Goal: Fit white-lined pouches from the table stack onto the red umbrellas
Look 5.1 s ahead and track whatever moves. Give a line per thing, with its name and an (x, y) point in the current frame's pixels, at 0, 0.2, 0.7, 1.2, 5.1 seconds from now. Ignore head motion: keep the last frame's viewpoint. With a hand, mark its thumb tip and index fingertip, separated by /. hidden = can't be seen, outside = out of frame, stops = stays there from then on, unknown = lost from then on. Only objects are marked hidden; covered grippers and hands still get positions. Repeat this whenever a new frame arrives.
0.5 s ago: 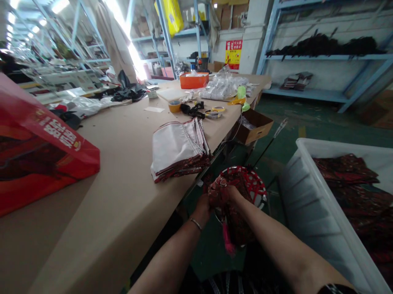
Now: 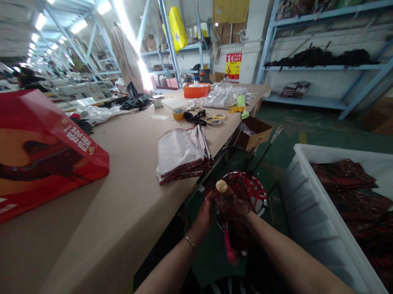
red floral pouch with white lining: (223, 204) (232, 199) (212, 190) hidden hidden
red floral pouch with white lining: hidden hidden hidden (175, 151) (213, 188)
left hand: (212, 201)/(218, 194) (223, 206)/(219, 191) (196, 187)/(200, 183) (164, 175)/(167, 171) (203, 189)/(200, 187)

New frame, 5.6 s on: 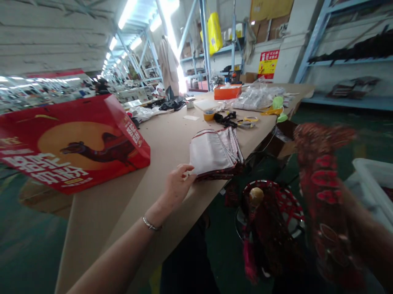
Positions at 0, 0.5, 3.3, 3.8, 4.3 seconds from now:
red floral pouch with white lining: (258, 211) (270, 232) hidden hidden hidden
red floral pouch with white lining: (211, 151) (210, 151) (257, 195) (253, 186) (297, 200)
left hand: (195, 173)/(195, 169) (196, 169)/(201, 170) (244, 184)/(243, 184) (238, 176)/(239, 178) (200, 169)/(201, 166)

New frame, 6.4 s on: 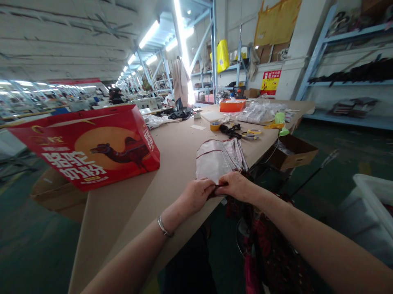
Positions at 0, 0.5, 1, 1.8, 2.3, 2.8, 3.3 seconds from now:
red floral pouch with white lining: (213, 168) (215, 180) (257, 236) (258, 202) (255, 202) (251, 202) (297, 144)
left hand: (215, 188)/(216, 192) (202, 206)/(208, 203) (250, 235)/(244, 240) (253, 193)/(252, 198) unknown
right hand: (216, 190)/(222, 192) (244, 192)/(233, 184) (260, 234)/(254, 235) (267, 191)/(263, 199) unknown

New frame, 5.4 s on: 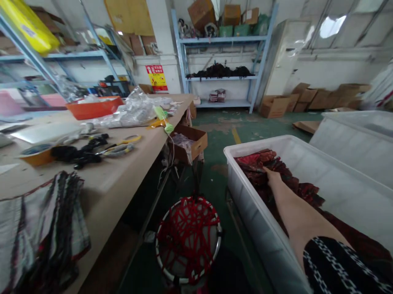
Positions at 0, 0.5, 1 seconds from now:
stack of white-lined pouches: (40, 233) (40, 233) (49, 245)

